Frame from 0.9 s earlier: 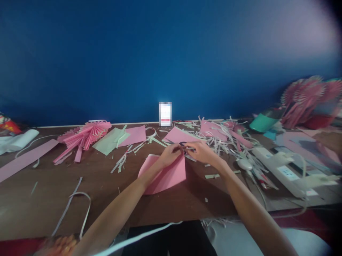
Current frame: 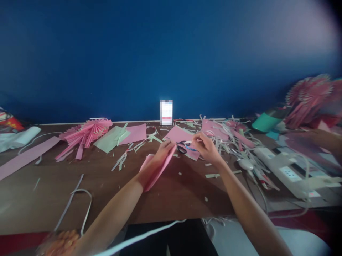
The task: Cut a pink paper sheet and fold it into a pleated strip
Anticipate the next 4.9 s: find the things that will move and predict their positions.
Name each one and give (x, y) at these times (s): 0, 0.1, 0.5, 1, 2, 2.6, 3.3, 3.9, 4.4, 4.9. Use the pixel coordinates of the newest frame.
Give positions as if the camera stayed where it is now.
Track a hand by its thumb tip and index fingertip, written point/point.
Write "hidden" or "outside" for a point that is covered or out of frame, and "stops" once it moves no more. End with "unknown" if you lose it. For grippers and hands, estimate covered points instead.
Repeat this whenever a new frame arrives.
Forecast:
pink paper sheet: (167, 177) (168, 177) (169, 179) (166, 176) (160, 182) (169, 177) (173, 171) (178, 183) (169, 183) (147, 173)
white tape backing strip: (187, 147) (186, 146) (190, 139) (185, 144) hidden hidden hidden hidden hidden hidden
right hand: (193, 142)/(192, 143) (194, 142)/(191, 141) (202, 135)/(195, 131) (194, 144)/(191, 144) (189, 147)/(187, 144) (169, 161)/(167, 157) (178, 152)/(176, 152) (171, 153)/(173, 156) (168, 151)/(168, 155) (172, 146)/(170, 148)

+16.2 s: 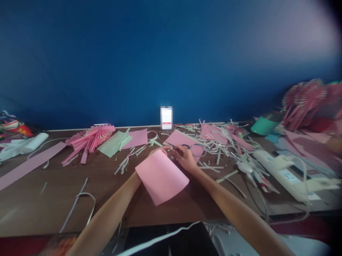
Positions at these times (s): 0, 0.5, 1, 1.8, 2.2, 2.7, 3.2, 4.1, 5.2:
pink paper sheet: hidden (180, 163) (178, 162) (166, 146) (171, 149) (165, 147) (168, 148) (138, 136) (136, 136)
black-handled scissors: (181, 147) hidden hidden (184, 143) (186, 141) (183, 144) (186, 145) (170, 153) (169, 154)

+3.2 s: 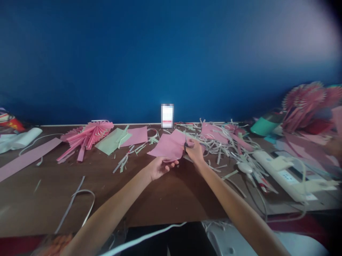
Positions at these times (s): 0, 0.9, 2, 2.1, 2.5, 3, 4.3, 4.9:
pink paper sheet: (168, 146) (138, 134) (136, 134) (138, 135) stops
black-handled scissors: (186, 144) (171, 151) stops
left hand: (171, 159)/(174, 159) (159, 145)/(158, 143) (160, 145)/(159, 144) (160, 145)/(159, 144) (160, 146)/(158, 145) (159, 146)/(157, 144) (160, 146)/(160, 146) (160, 146)/(160, 145)
right hand: (183, 146)/(188, 141) (170, 157)/(170, 154) (170, 159)/(169, 155) (170, 159)/(168, 155) (169, 159)/(168, 155) (168, 160)/(169, 154) (166, 158)/(167, 154) (167, 158)/(167, 156)

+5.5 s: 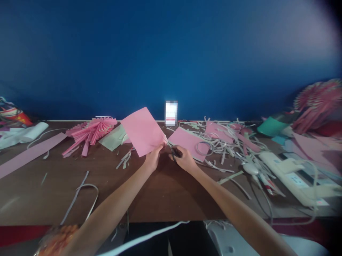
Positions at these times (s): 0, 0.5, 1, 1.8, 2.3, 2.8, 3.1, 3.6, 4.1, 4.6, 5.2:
black-handled scissors: (173, 149) (172, 149) (173, 148) (173, 150) (173, 150) (172, 151) (173, 150) (172, 150) (174, 149) (177, 147) (188, 145)
right hand: (171, 156)/(170, 151) (170, 155)/(170, 151) (170, 155)/(170, 152) (170, 156)/(171, 155) (171, 155)/(171, 156) (170, 156)/(170, 156) (170, 156)/(170, 156) (170, 156)/(169, 153) (171, 154)/(170, 149) (173, 151)/(173, 146) (184, 143)/(183, 140)

